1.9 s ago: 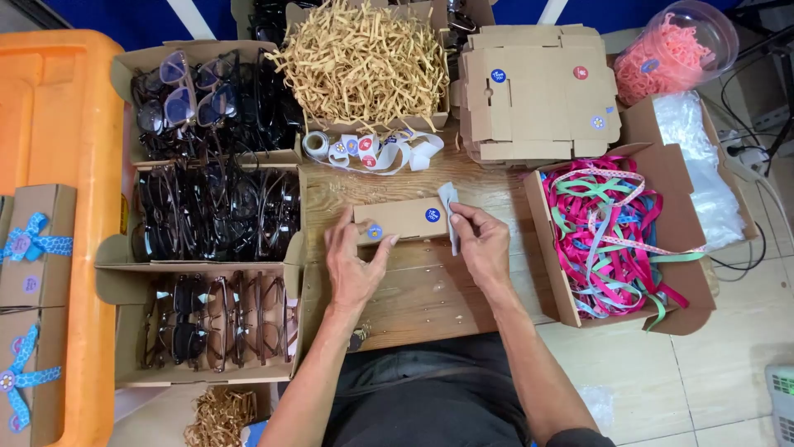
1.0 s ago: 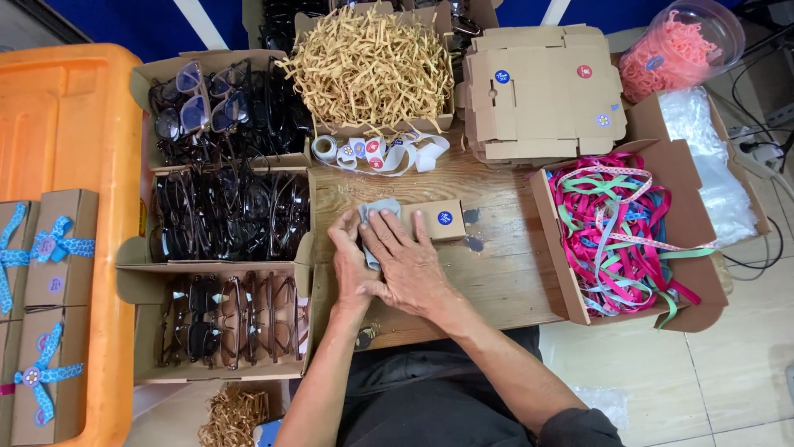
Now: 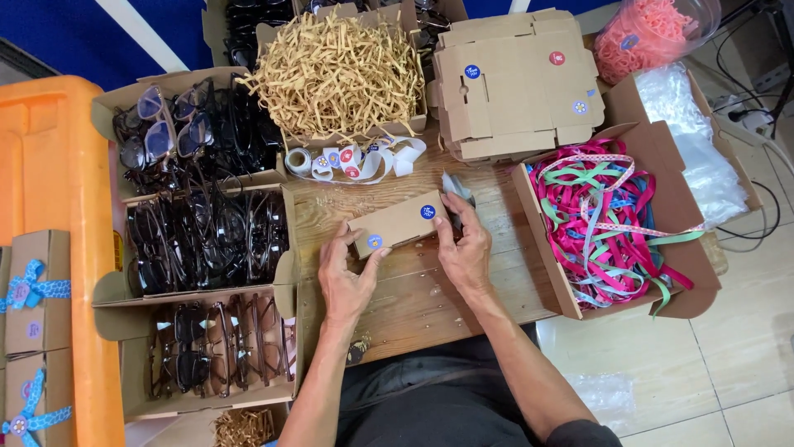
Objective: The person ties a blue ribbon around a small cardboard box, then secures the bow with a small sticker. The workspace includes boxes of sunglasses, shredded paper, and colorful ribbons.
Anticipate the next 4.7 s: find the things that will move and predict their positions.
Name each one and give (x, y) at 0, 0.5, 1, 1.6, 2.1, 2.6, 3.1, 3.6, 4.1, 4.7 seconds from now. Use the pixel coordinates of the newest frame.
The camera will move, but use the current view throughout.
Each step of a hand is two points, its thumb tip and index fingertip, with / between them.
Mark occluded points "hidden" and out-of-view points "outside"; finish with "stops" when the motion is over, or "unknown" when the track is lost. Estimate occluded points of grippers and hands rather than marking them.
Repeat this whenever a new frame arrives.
gray wiping cloth: (458, 191) (462, 198) (406, 218) (421, 196) (352, 224) (437, 207) (445, 237) (430, 248) (379, 271) (435, 220)
left hand: (388, 249)/(362, 232) (388, 248)/(364, 233) (386, 248)/(348, 227) (384, 247)/(358, 234) (376, 251)/(368, 247) (387, 248)/(367, 247) (388, 248)/(365, 247) (357, 247)/(383, 232) (353, 251)/(378, 239) (363, 247)/(383, 235)
right hand: (439, 219)/(449, 194) (467, 223)/(465, 205) (381, 267)/(401, 213) (385, 244)/(415, 195) (343, 232)/(349, 220) (433, 223)/(437, 201) (440, 264)/(444, 238) (434, 234)/(441, 230) (376, 256)/(386, 241) (424, 242)/(436, 228)

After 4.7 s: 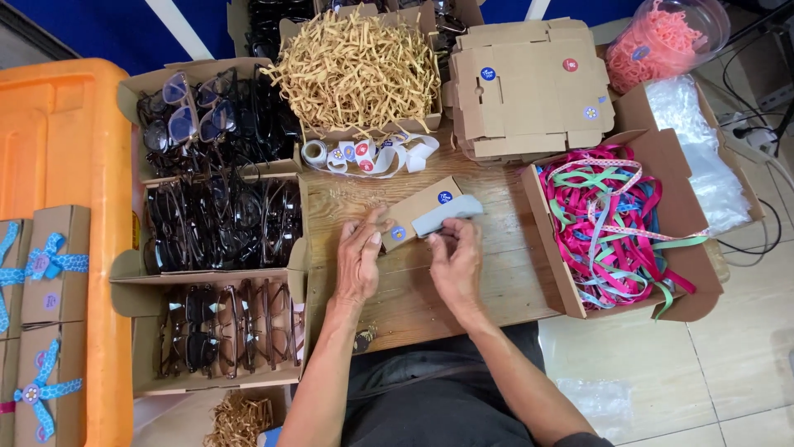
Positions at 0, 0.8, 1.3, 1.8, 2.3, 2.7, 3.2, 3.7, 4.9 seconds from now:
gray wiping cloth: (447, 215) (430, 214) (439, 198) (399, 219) (397, 215) (395, 212) (460, 224) (495, 210) (504, 209)
left hand: (377, 236)/(396, 226) (381, 238)/(395, 228) (409, 242)/(391, 221) (406, 238)/(376, 223) (390, 242)/(378, 246) (400, 240)/(380, 238) (407, 239)/(382, 234) (408, 236)/(381, 236) (402, 235)/(376, 228)
right hand: (435, 235)/(447, 223) (384, 258)/(404, 210) (445, 209)/(444, 185) (403, 219)/(395, 208) (341, 234)/(361, 246) (391, 215)/(392, 210) (453, 241)/(454, 219) (488, 226)/(506, 196) (705, 161)/(696, 166)

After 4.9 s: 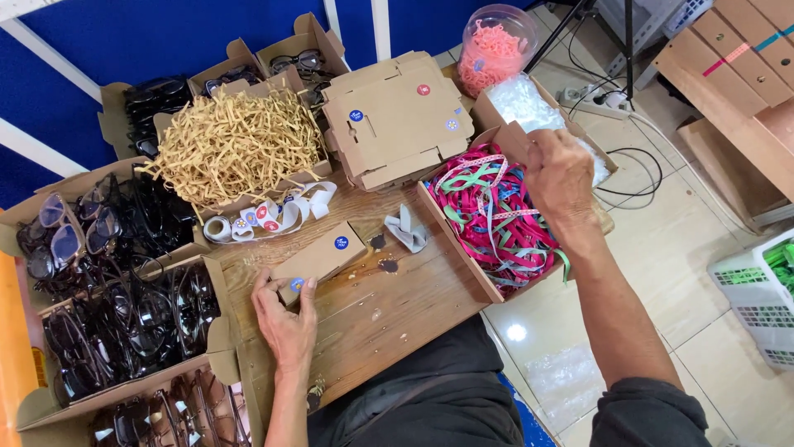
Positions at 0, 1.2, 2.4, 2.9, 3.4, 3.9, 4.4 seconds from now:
small cardboard box with stickers: (318, 261) (318, 262) (322, 262) (309, 273) (316, 269) (312, 276) (307, 277)
blue patterned ribbon: hidden hidden (469, 212) (327, 309) (313, 269) (311, 290) (314, 309)
left hand: (312, 282)/(285, 283) (312, 280)/(284, 284) (316, 278)/(299, 261) (291, 296)/(301, 289) (299, 276)/(295, 286) (283, 279)/(277, 294) (282, 275)/(274, 300)
right hand: (536, 141)/(534, 146) (523, 161)/(522, 161) (391, 239)/(376, 226) (304, 262)/(291, 260) (332, 223)/(328, 225) (351, 232)/(348, 233) (349, 282)/(352, 288)

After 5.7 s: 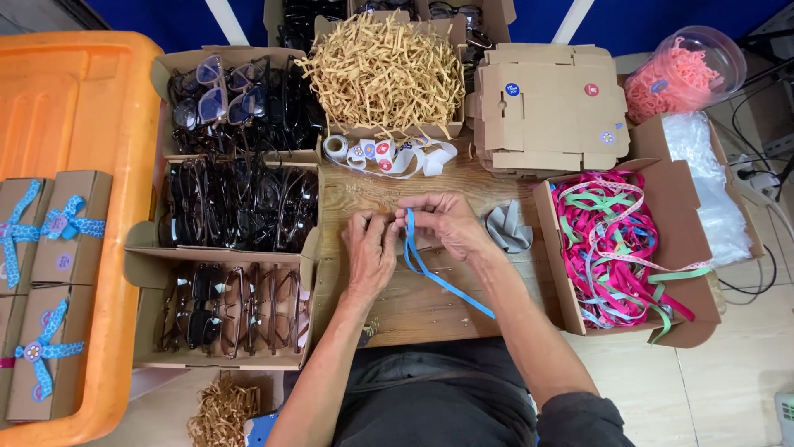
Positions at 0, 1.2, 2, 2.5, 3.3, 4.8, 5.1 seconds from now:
small cardboard box with stickers: (407, 232) (412, 241) (402, 234) (409, 230) (413, 227) (429, 236) (430, 237)
blue patterned ribbon: (414, 252) (400, 250) (397, 251) (407, 245) (421, 251) (436, 261) (437, 262)
left hand: (394, 225)/(396, 221) (398, 233)/(384, 226) (392, 226)/(378, 225) (376, 220)/(380, 228) (394, 238)/(398, 213) (418, 264)/(419, 218) (421, 267)/(425, 223)
right hand: (403, 219)/(399, 204) (422, 212)/(423, 207) (415, 253)/(419, 277) (413, 264)/(411, 273) (419, 262)/(414, 274) (442, 286)/(441, 294) (448, 292)/(447, 299)

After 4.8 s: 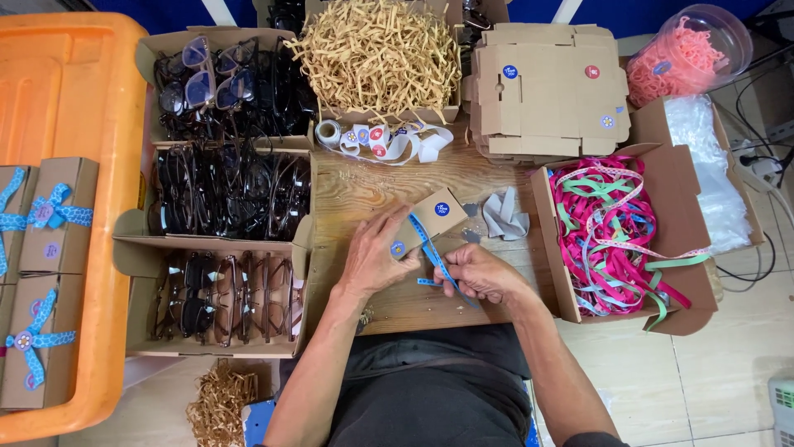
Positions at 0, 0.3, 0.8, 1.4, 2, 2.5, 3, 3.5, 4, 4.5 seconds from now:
small cardboard box with stickers: (422, 223) (423, 224) (427, 225) (444, 228) (447, 223) stops
blue patterned ribbon: (431, 250) (432, 251) (434, 252) (438, 240) (426, 219) (425, 213) (422, 203) (419, 210) (423, 208) (430, 216)
left hand: (412, 252)/(413, 206) (416, 255)/(420, 210) (415, 257)/(422, 214) (426, 229)/(437, 226) (405, 196)/(413, 187) (405, 179)/(397, 166) (415, 167)/(399, 149) (416, 216)/(390, 189) (395, 197)/(387, 189) (399, 195)/(412, 198)
right hand: (437, 274)/(436, 282) (443, 280)/(442, 288) (446, 284)/(444, 292) (460, 259)/(448, 249) (452, 245)/(434, 236) (447, 218)/(432, 197) (444, 203)/(435, 202) (429, 204)/(427, 212) (427, 194)/(424, 196) (431, 190)/(432, 188)

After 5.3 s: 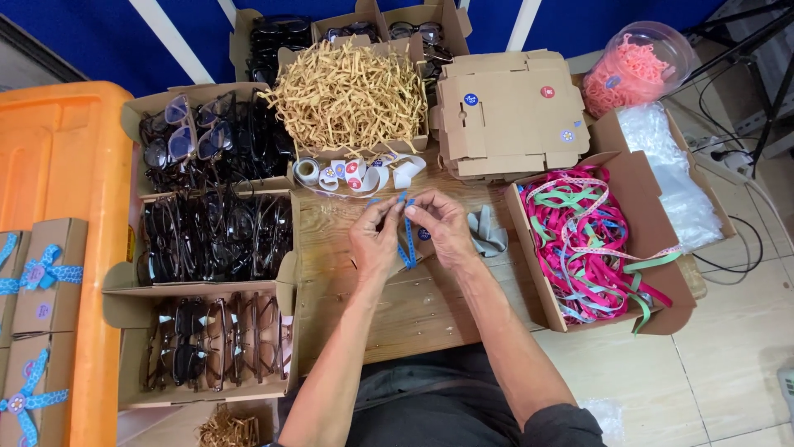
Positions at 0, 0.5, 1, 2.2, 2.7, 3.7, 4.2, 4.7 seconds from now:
small cardboard box with stickers: (398, 243) (398, 243) (398, 243) (387, 245) (389, 254) (383, 239) (385, 242) (388, 246)
blue patterned ribbon: (407, 236) (409, 234) (408, 245) (390, 247) (395, 247) (393, 240) stops
left hand: (398, 204)/(400, 196) (406, 218)/(396, 203) (407, 216)/(394, 204) (399, 271)/(383, 250) (399, 276)/(392, 257) (394, 265)/(384, 242) (400, 265)/(387, 241) (398, 269)/(391, 246)
right hand: (406, 209)/(411, 206) (409, 202)/(416, 193) (409, 203)/(410, 194) (405, 261)/(405, 261) (389, 230)/(391, 230) (385, 229)/(387, 229) (396, 235)/(396, 234) (394, 206)/(395, 204)

